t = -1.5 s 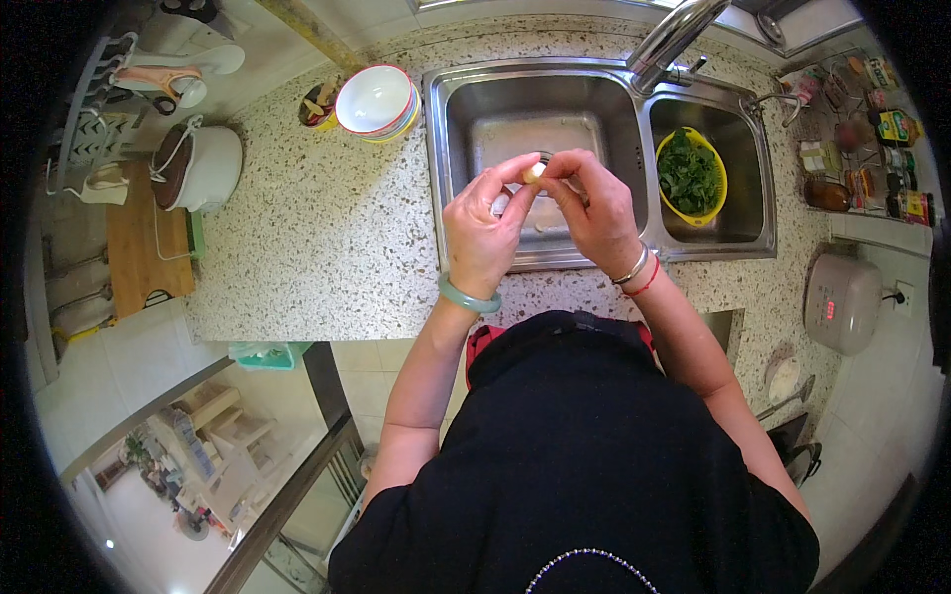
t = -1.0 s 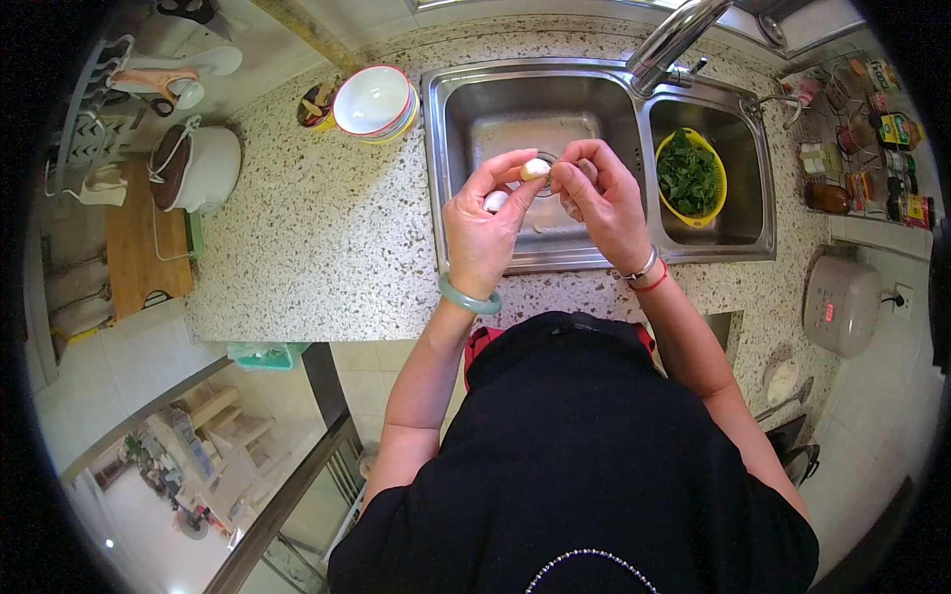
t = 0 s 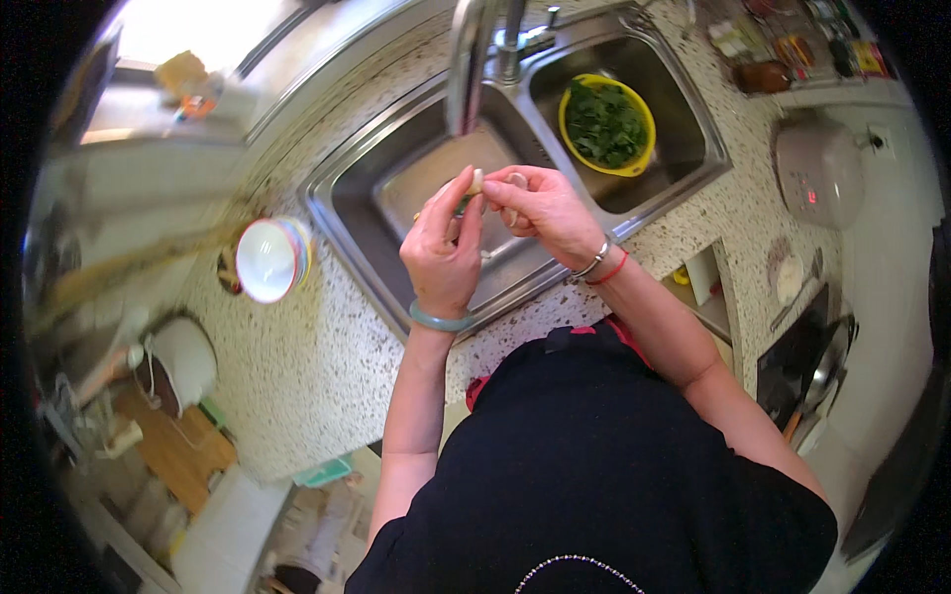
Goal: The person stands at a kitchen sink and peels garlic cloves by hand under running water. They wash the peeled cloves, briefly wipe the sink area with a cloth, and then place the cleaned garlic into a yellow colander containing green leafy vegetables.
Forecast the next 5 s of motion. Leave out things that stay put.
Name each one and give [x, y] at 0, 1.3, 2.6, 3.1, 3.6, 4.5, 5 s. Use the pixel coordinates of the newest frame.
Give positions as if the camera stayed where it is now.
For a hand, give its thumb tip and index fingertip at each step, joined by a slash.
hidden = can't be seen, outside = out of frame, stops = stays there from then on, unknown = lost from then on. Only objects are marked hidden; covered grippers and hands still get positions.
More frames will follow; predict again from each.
garlic clove: [475, 181] [488, 164] [459, 160] [455, 161] [458, 157] stops
white garlic clove: [453, 227] [455, 200] [458, 181] [464, 174] [470, 167] [460, 175] [457, 180]
left hand: [477, 202]/[468, 175] [489, 171]/[483, 159] [448, 149]/[461, 153] [449, 144]/[468, 146] [456, 141]/[469, 128] [452, 140]/[473, 134] [447, 145]/[465, 137]
right hand: [495, 182]/[487, 191] [503, 167]/[501, 176] [493, 136]/[489, 150] [554, 40]/[558, 65] [554, 3]/[546, 28] [495, 128]/[479, 143] [464, 149]/[460, 162]

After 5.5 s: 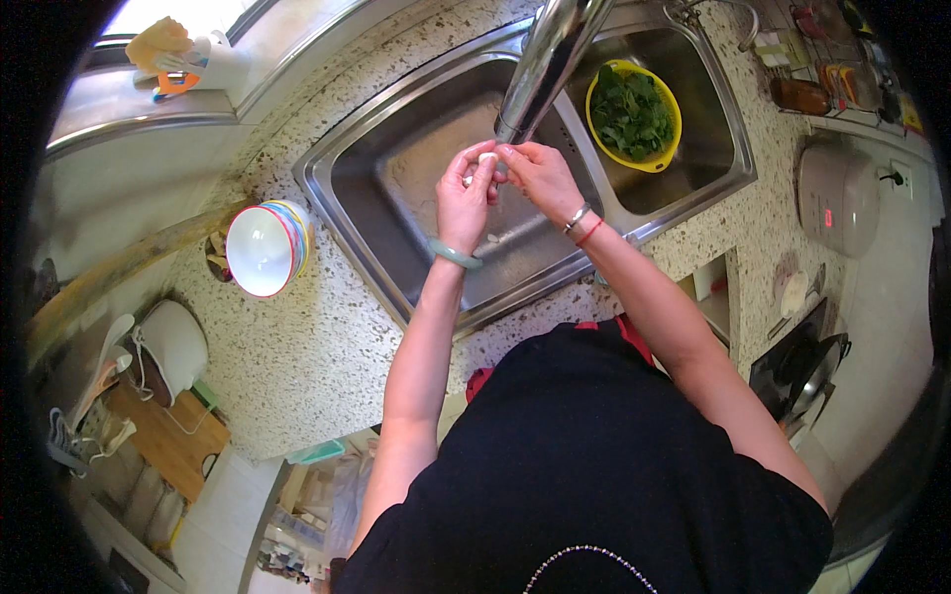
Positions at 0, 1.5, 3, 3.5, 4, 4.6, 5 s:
garlic clove: [487, 157] [497, 141] [492, 142] [501, 146] [496, 140] [503, 146] [504, 145]
left hand: [492, 159]/[496, 146] [482, 136]/[503, 127] [485, 138]/[509, 144] [493, 143]/[500, 141] [488, 147]/[495, 148] [496, 134]/[502, 137] [497, 143]/[497, 146]
right hand: [504, 147]/[493, 162] [498, 147]/[501, 142] [502, 150]/[506, 132] [512, 157]/[510, 136] [508, 159]/[501, 138] [511, 146]/[509, 132] [512, 156]/[509, 137]

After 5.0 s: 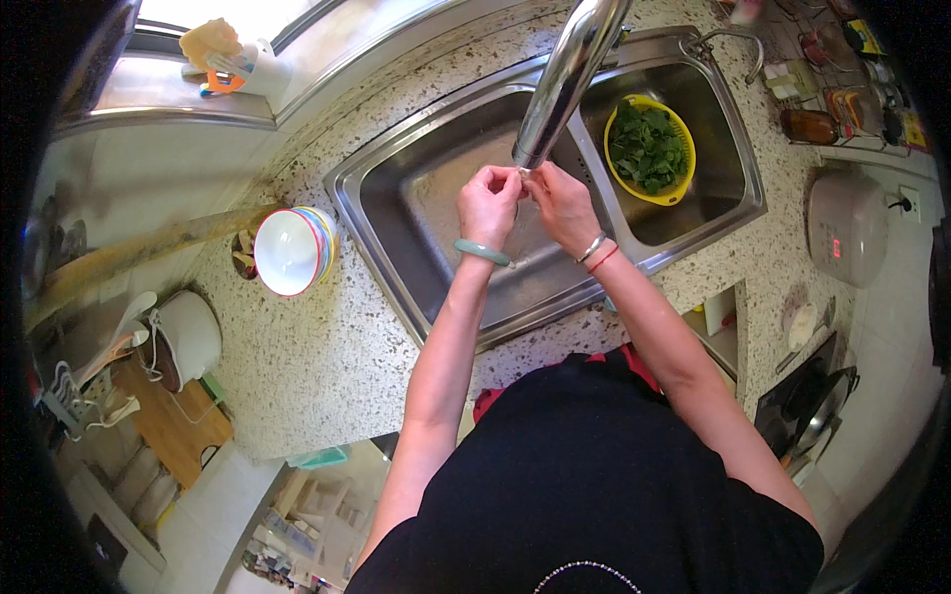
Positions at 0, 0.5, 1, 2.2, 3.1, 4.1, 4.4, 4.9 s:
right hand: [530, 183]/[528, 165] [522, 178]/[519, 163] [534, 164]/[518, 162] [528, 166]/[521, 173] [533, 175]/[527, 168] [535, 175]/[532, 178] [537, 166]/[520, 161] [528, 175]/[515, 169]

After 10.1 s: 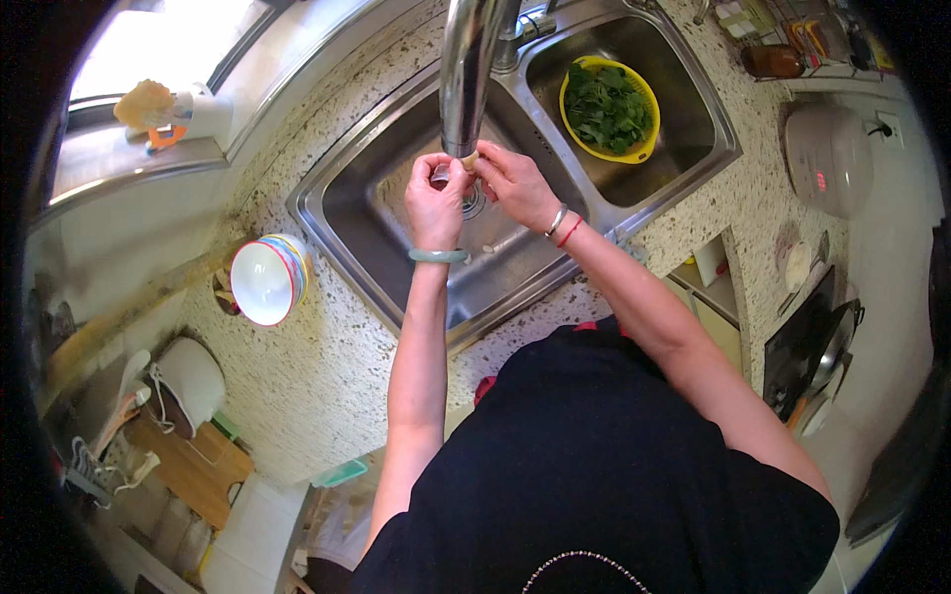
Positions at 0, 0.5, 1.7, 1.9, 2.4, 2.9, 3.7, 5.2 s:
white garlic clove: hidden hidden [452, 166] [448, 167] [454, 175] [457, 186] [441, 179] [449, 183]
left hand: [458, 159]/[453, 161] [465, 153]/[460, 148] [461, 156]/[475, 155] [458, 155]/[476, 148] [441, 165]/[462, 154] [456, 160]/[464, 150] [455, 159]/[458, 155] [470, 167]/[457, 153]
right hand: [475, 162]/[464, 155] [476, 163]/[468, 146] [476, 156]/[475, 155] [474, 158]/[476, 151] [479, 161]/[479, 152] [481, 156]/[484, 149] [477, 159]/[483, 164] [474, 155]/[482, 165]

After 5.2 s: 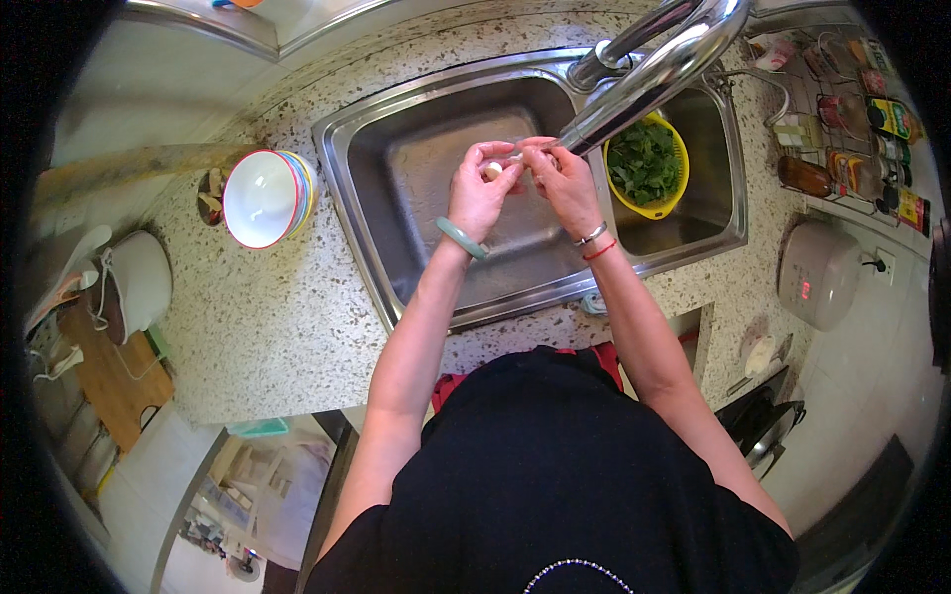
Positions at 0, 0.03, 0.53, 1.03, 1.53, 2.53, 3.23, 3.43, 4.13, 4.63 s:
left hand: [520, 164]/[510, 145] [519, 163]/[508, 145] [529, 162]/[523, 151] [522, 165]/[521, 151] [519, 153]/[522, 148] [522, 150]/[519, 152] [503, 154]/[505, 153] [514, 153]/[514, 151] [520, 164]/[515, 167] [523, 159]/[513, 163]
right hand: [528, 155]/[530, 167] [525, 155]/[527, 167] [535, 151]/[530, 159] [527, 157]/[520, 158] [537, 164]/[538, 157] [535, 156]/[540, 149] [537, 146]/[527, 143] [533, 149]/[524, 147] [529, 156]/[518, 155] [529, 152]/[526, 151]

